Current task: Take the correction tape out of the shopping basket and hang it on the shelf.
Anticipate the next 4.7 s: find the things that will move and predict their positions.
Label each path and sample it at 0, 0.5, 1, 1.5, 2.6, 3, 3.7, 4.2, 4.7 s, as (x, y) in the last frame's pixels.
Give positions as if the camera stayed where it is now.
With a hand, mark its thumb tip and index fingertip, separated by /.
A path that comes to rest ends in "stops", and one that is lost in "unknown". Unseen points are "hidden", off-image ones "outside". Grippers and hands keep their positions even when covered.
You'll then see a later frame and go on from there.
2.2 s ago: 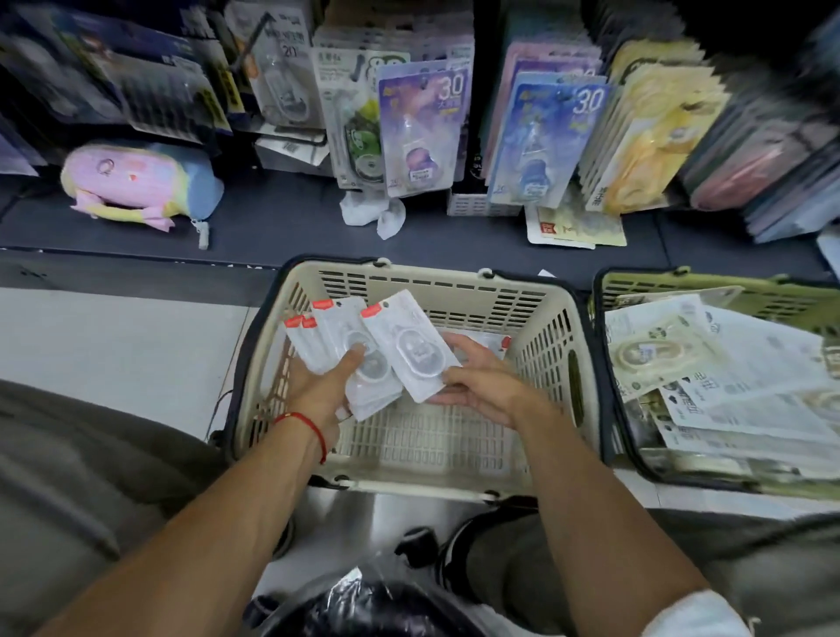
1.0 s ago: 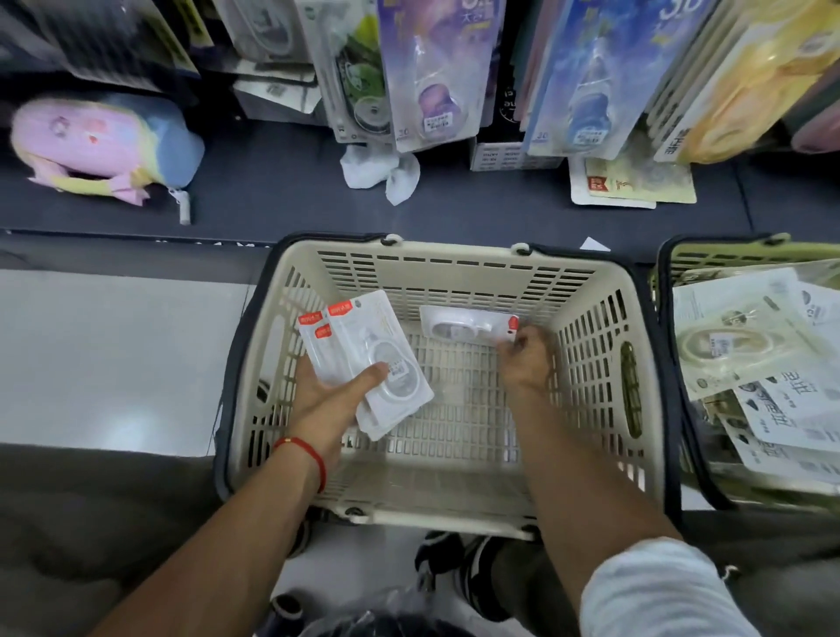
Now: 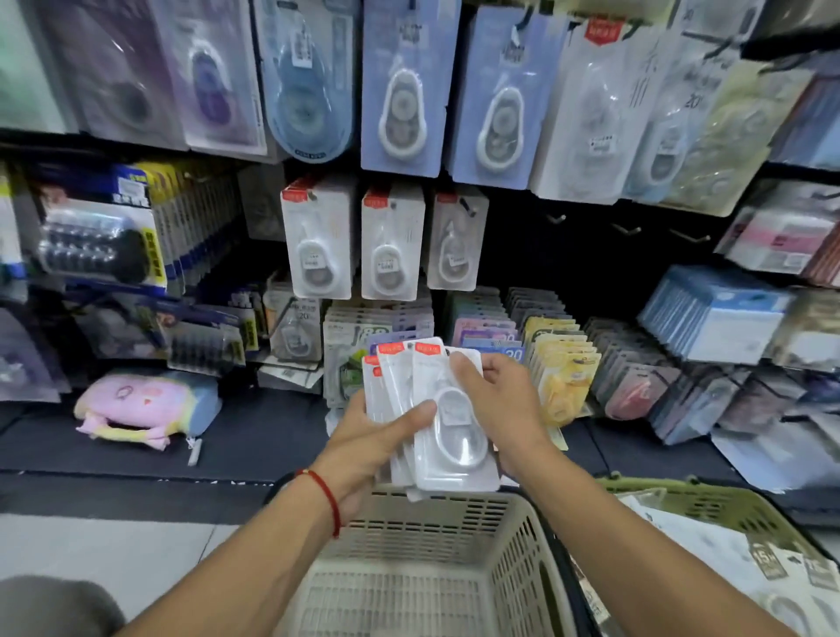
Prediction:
white correction tape pack with red label: (453, 419) (452, 308) (474, 260) (460, 243) hidden hidden hidden hidden hidden
white correction tape pack with red label: (398, 401) (395, 281) (374, 288) (377, 295) (477, 261) (471, 263) hidden hidden hidden
white correction tape pack with red label: hidden hidden hidden hidden (367, 295) (370, 297) (465, 264) (474, 261) (456, 245)
white correction tape pack with red label: hidden hidden hidden hidden (326, 277) (328, 279) (384, 307) (377, 300) (386, 300)
white correction tape pack with red label: hidden hidden hidden hidden (311, 270) (314, 272) (335, 279) (326, 278) (333, 281)
left hand: (439, 408)/(417, 384) (424, 300)/(405, 274) (384, 284)/(333, 249) (385, 296)/(340, 260) (380, 304)/(338, 262) (383, 306)/(342, 265) (388, 316)/(359, 271) (379, 305)/(350, 270) (390, 308)/(356, 275)
right hand: (454, 351)/(453, 369) (454, 297)/(466, 287) (476, 246)/(488, 230) (463, 280)/(482, 271) (481, 267)/(496, 266) (478, 295)/(511, 290) (473, 288)/(483, 280) (488, 273)/(498, 270) (432, 302)/(436, 295)

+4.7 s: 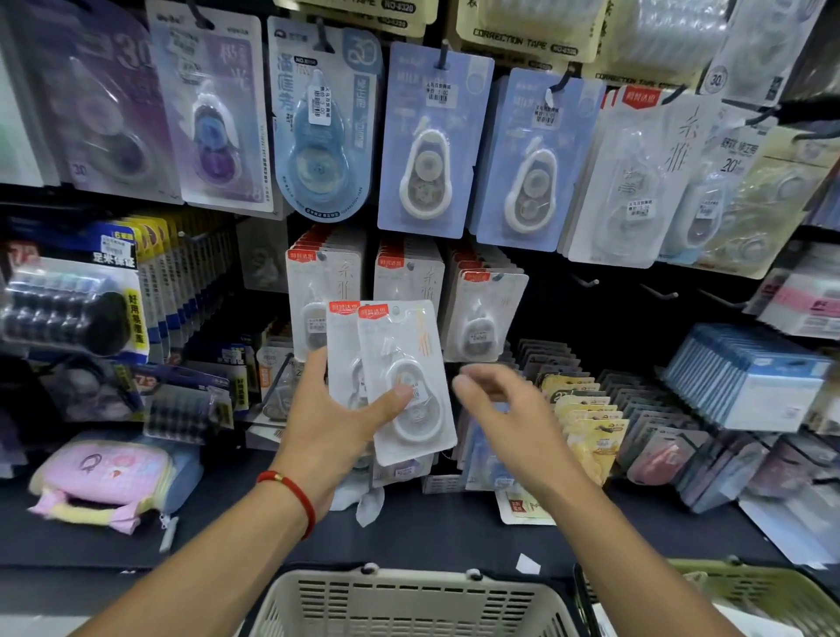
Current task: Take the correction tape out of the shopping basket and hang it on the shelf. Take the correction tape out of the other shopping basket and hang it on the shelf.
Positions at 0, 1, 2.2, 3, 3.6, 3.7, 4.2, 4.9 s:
white shopping basket: (413, 605) (413, 605) (413, 605) (413, 605) outside outside outside outside
green shopping basket: (722, 602) (722, 602) (722, 602) (722, 602) (722, 602) (722, 602) (722, 602) outside
white correction tape pack with red label: (407, 381) (506, 336) hidden hidden hidden hidden hidden hidden
white correction tape pack with red label: (345, 357) (381, 370) (495, 327) (484, 328) stops
left hand: (412, 392)/(370, 349) (386, 402)/(362, 351) (405, 407)/(421, 350) (366, 508)/(379, 458) outside outside outside outside
right hand: (458, 381)/(460, 369) (524, 341)/(527, 338) (499, 367)/(499, 336) (500, 501)/(495, 476) outside outside outside/(549, 634) outside

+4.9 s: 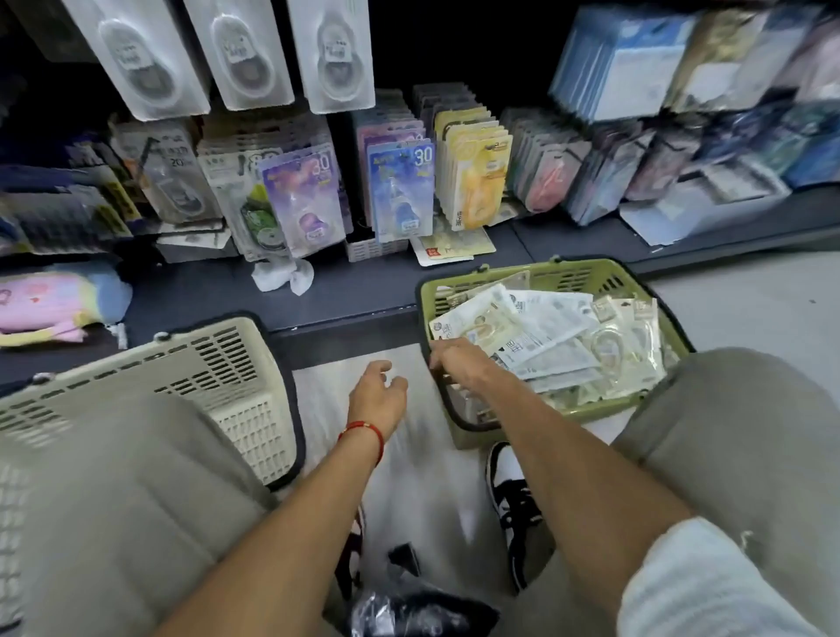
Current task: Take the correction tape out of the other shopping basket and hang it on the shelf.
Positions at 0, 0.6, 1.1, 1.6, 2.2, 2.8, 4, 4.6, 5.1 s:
green shopping basket: (554, 348) (500, 370) (492, 368) (502, 351) (470, 271) stops
beige 15M correction tape pack: hidden hidden hidden hidden (483, 326) (507, 260) (556, 263) (441, 67) (455, 17)
beige 15M correction tape pack: hidden hidden hidden hidden hidden hidden (544, 267) outside outside
beige 15M correction tape pack: hidden hidden hidden hidden hidden hidden (424, 288) (353, 48) (287, 47)
left hand: (398, 376)/(390, 361) (400, 357)/(376, 357) (401, 358)/(374, 351) (391, 372)/(352, 354) (435, 375)/(430, 369) (471, 318)/(419, 319) (472, 297)/(444, 290) (399, 32)/(364, 39) (328, 56)/(301, 56)
right hand: (435, 367)/(429, 368) (592, 313)/(629, 313) (590, 312)/(626, 310) (468, 392)/(465, 325) (487, 389)/(465, 347) (519, 271)/(509, 258) (556, 254)/(552, 239) (454, 29)/(453, 41) outside

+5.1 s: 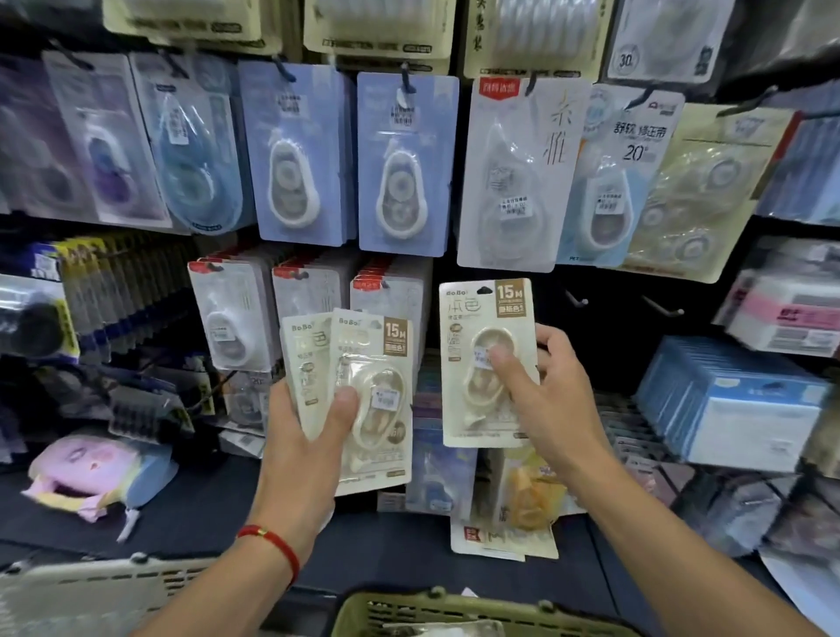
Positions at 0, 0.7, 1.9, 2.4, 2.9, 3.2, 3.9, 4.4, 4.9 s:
beige 15M correction tape pack: (373, 401) (397, 401) (503, 370) (500, 327) (500, 327) (500, 327) hidden hidden hidden
beige 15M correction tape pack: hidden hidden (372, 411) (379, 412) (402, 420) (451, 379) (493, 360) (481, 330) hidden
beige 15M correction tape pack: (310, 372) (316, 371) hidden (321, 395) (339, 396) (365, 411) (366, 411) (405, 404) (493, 361)
left hand: (344, 385)/(326, 375) (359, 382)/(335, 369) (374, 394)/(350, 380) (386, 401)/(355, 383) (413, 409)/(365, 381) (398, 414)/(361, 385) (378, 417)/(350, 386) (415, 432)/(381, 380) (409, 457)/(403, 396)
right hand: (491, 344)/(510, 331) (491, 331)/(494, 328) (489, 356)/(508, 334) (451, 389)/(459, 379) (433, 423)/(437, 417) (462, 392)/(468, 378) (505, 359)/(516, 359) (445, 401)/(442, 400) (501, 370)/(499, 358)

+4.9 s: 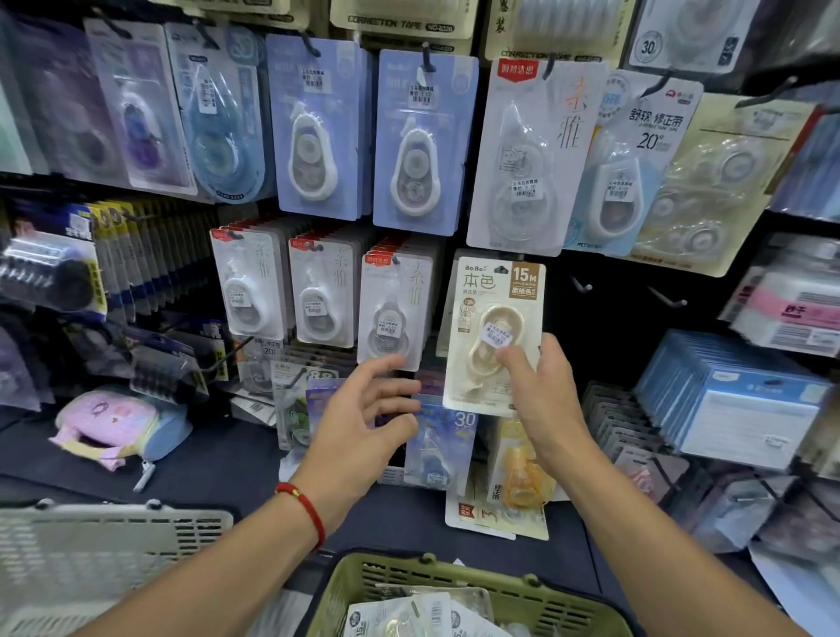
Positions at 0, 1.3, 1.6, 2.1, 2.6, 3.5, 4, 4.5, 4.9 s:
beige 15M correction tape pack: (493, 336) (483, 278) (479, 291) stops
beige 15M correction tape pack: hidden hidden hidden hidden hidden hidden hidden outside (487, 603)
left hand: (408, 423)/(406, 366) (388, 395)/(400, 325) (385, 460)/(424, 425) outside outside outside outside outside outside/(491, 587)
right hand: (501, 347)/(501, 336) (472, 339)/(470, 300) (488, 426)/(482, 419) outside outside outside outside/(611, 636) (516, 620)/(516, 590) (525, 510)/(528, 480)

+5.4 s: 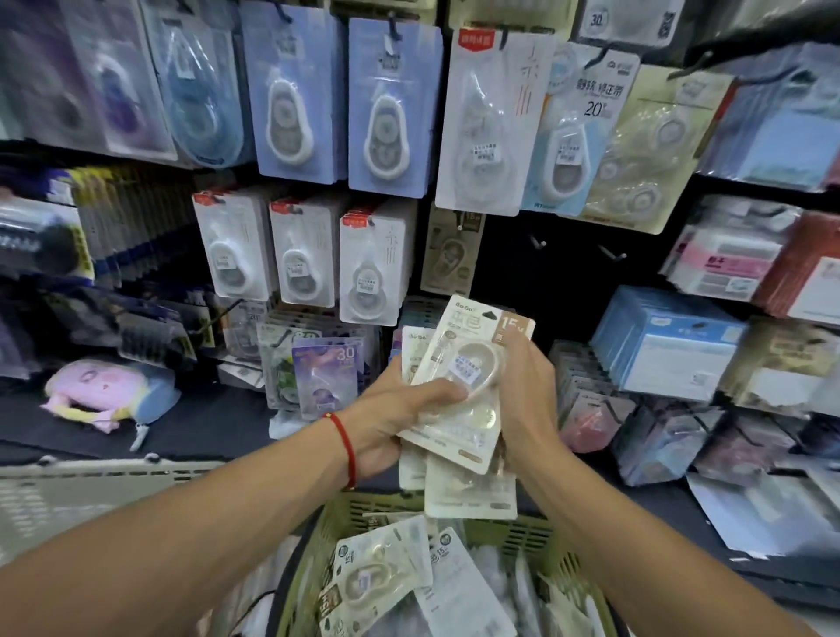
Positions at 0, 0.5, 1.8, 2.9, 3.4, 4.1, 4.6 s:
beige 15M correction tape pack: (459, 381) (445, 364) (459, 291) hidden hidden hidden hidden
beige 15M correction tape pack: (470, 479) (453, 444) (366, 339) (464, 290) (453, 259) hidden hidden
beige 15M correction tape pack: (415, 394) (398, 349) (302, 272) (357, 319) (362, 322) (457, 291) (459, 285)
left hand: (464, 399)/(454, 359) (455, 378)/(429, 341) (369, 331)/(301, 264) (376, 326)/(322, 274) (383, 331)/(329, 281) (371, 348)/(344, 292) (364, 340)/(334, 287)
right hand: (506, 330)/(483, 344) (447, 351)/(478, 341) (464, 282)/(490, 260) (478, 300)/(485, 291) (456, 360)/(459, 354) (478, 335)/(474, 334) (487, 324)/(477, 312)

